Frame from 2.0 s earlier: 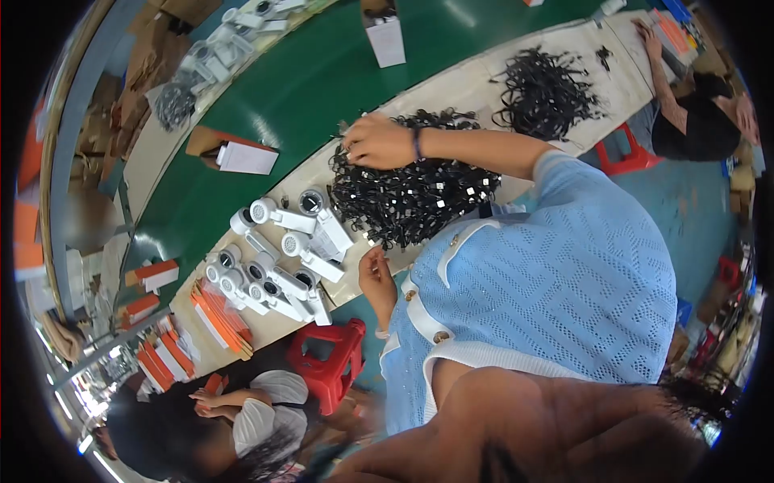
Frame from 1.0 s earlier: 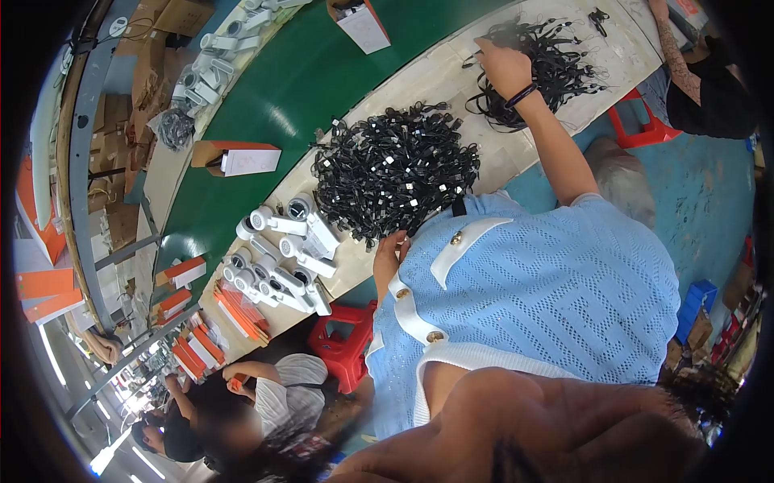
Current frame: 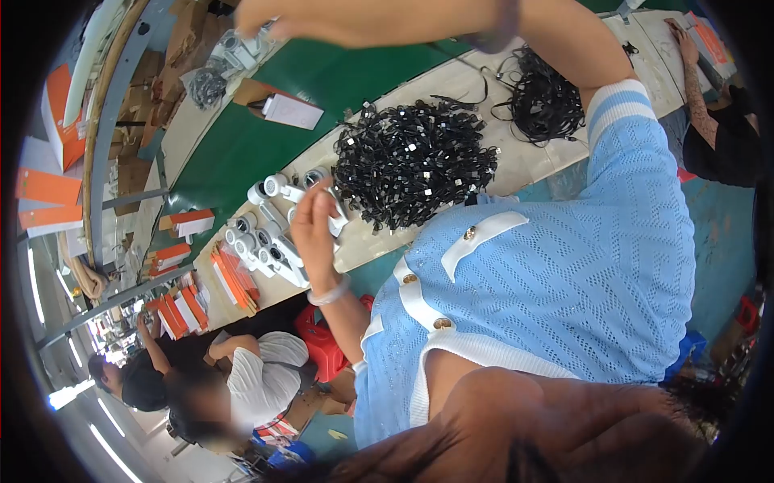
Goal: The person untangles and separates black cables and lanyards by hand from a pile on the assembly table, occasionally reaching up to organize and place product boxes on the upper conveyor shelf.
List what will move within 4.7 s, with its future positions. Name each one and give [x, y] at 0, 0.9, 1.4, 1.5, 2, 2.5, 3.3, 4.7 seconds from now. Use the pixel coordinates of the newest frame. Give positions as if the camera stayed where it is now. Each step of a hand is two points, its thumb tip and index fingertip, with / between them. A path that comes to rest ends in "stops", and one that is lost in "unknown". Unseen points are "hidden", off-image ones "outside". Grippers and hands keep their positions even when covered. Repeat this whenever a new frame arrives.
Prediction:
black lanyard: [450, 58] [322, 95] [312, 135] [324, 138] [344, 135] [394, 150] [384, 162] [385, 227]
left hand: [330, 195]/[330, 180] [384, 98]/[343, 69] [306, 122]/[331, 128] [304, 127]/[327, 134] [322, 122]/[343, 133] [388, 138]/[395, 150] [381, 172]/[381, 164] [375, 231]/[367, 229]
right hand: [292, 24]/[290, 14] [194, 137]/[189, 119] [403, 75]/[409, 67] [459, 106]/[462, 93] [494, 108]/[485, 98] outside [399, 161]/[405, 166] [399, 225]/[405, 219]

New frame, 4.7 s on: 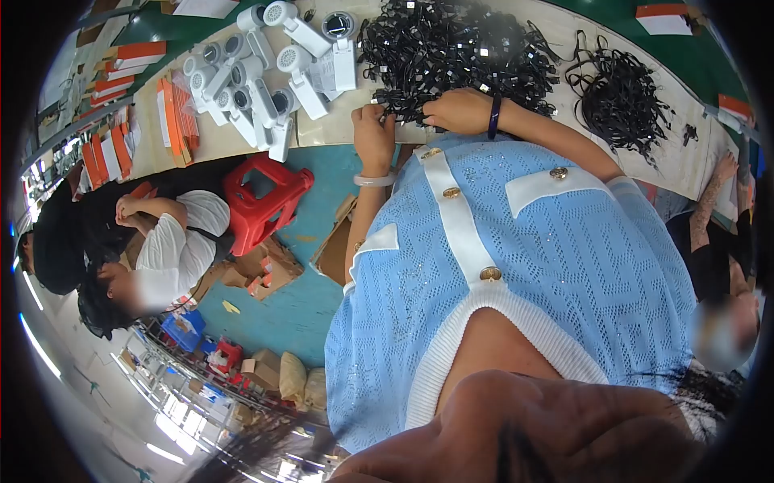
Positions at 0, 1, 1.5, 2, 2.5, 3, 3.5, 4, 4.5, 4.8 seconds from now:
black lanyard: [405, 116] [399, 113] [394, 98] [404, 68] [409, 88] [410, 79] outside hidden hidden hidden
coiled black USB cable: hidden hidden hidden [413, 74] [417, 90] [415, 82] outside hidden hidden hidden
left hand: [386, 114]/[377, 108] [385, 121]/[377, 116] [389, 85]/[384, 83] [394, 82]/[393, 76] [408, 93]/[405, 86] [408, 90]/[404, 76] [388, 94]/[368, 73] [378, 106]/[375, 93] [385, 108]/[385, 95] [400, 110]/[403, 100]
right hand: [429, 123]/[436, 119] [425, 117]/[430, 114] [416, 112]/[421, 110] [425, 78]/[427, 94] [425, 77]/[415, 81] [411, 68]/[399, 70] outside outside outside outside

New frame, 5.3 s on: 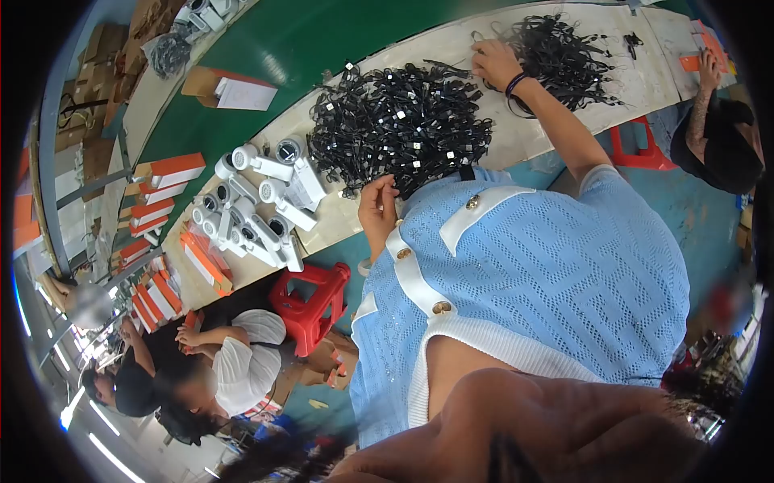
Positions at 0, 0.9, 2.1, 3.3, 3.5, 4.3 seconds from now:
black lanyard: [479, 46] [331, 159] [335, 194] [343, 200] [367, 207] [334, 185]
coiled black USB cable: hidden hidden hidden hidden [353, 174] [340, 184]
left hand: [387, 187]/[388, 179] [333, 146]/[344, 130] [335, 192]/[324, 186] [340, 203]/[335, 199] [358, 212]/[354, 203] [341, 190]/[335, 186]
right hand: [480, 72]/[477, 64] [347, 155]/[326, 128] [340, 221]/[296, 195] [359, 206]/[364, 197] [348, 189]/[346, 188] [339, 188]/[337, 188]

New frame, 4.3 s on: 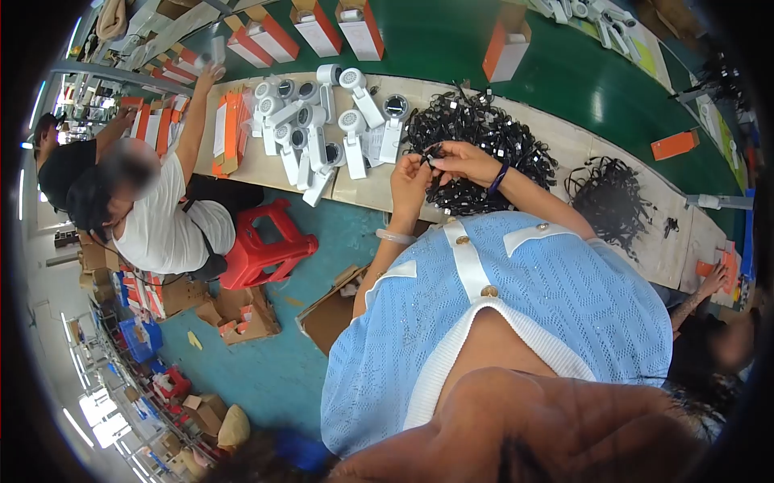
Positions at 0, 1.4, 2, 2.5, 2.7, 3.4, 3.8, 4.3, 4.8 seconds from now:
black lanyard: hidden hidden hidden [573, 179] [578, 155] [493, 108] [469, 151] [431, 176] [421, 169]
left hand: [429, 165]/[425, 159] [402, 174]/[405, 171] [438, 186]/[440, 184] [460, 194]/[462, 192] [459, 194]/[460, 192] [479, 137]/[481, 134] [462, 153]/[464, 149] [412, 179]/[413, 168] [420, 169]/[419, 168]
right hand: [436, 161]/[430, 161] [374, 14]/[390, 12] [525, 116]/[523, 109] [585, 173]/[588, 165] [582, 150]/[584, 148] [553, 50]/[538, 31] [459, 166]/[445, 131] [447, 176]/[449, 176] [437, 155]/[446, 161]

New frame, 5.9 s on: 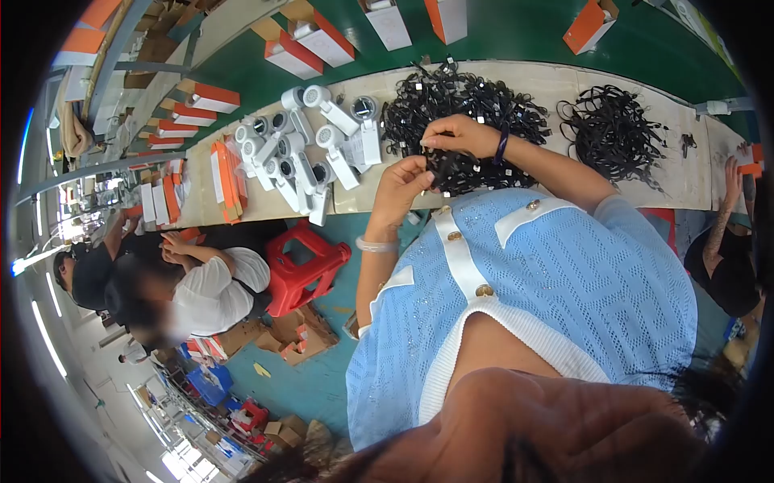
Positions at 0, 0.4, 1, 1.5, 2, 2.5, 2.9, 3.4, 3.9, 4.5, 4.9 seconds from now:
black lanyard: [433, 163] [425, 106] hidden hidden hidden hidden hidden hidden hidden hidden hidden
black lanyard: hidden hidden hidden hidden [555, 133] [419, 159] [430, 127] [431, 168] [407, 153] [425, 114] hidden
coiled black USB cable: [433, 157] [423, 104] hidden hidden hidden hidden hidden hidden hidden hidden hidden
coiled black USB cable: hidden hidden hidden hidden hidden hidden hidden hidden [423, 143] [428, 108] hidden
left hand: [427, 167]/[428, 161] [427, 141]/[419, 125] [415, 163]/[417, 155] [429, 167]/[431, 159] [445, 166]/[448, 159] [457, 157]/[454, 144] [434, 150]/[434, 146] [422, 175]/[418, 168] [411, 156]/[410, 155] [428, 133]/[424, 118] [436, 154]/[437, 143]
right hand: [427, 144]/[426, 149] [420, 98]/[422, 105] outside [494, 18]/[496, 12] [555, 135]/[561, 131] [428, 170]/[399, 146] [452, 110]/[443, 66] [445, 172]/[453, 169] [427, 156]/[429, 157] [431, 100]/[424, 105] outside

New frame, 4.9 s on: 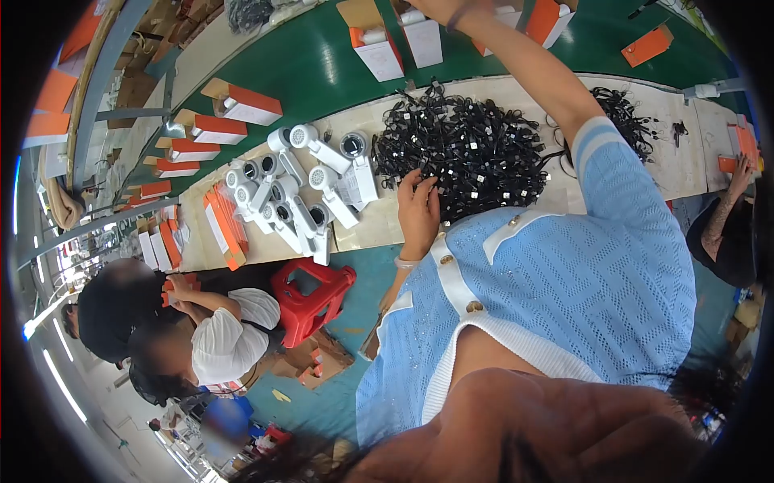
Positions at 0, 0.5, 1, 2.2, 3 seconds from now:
black lanyard: hidden hidden hidden [463, 180] [418, 141]
left hand: [433, 191]/[432, 180] [446, 189]/[447, 180] [546, 162]/[545, 157] [483, 188]/[480, 174] [401, 152]/[395, 148]
right hand: outside [402, 21]/[415, 6] [557, 92]/[555, 81] [445, 154]/[424, 151] [439, 135]/[441, 122]

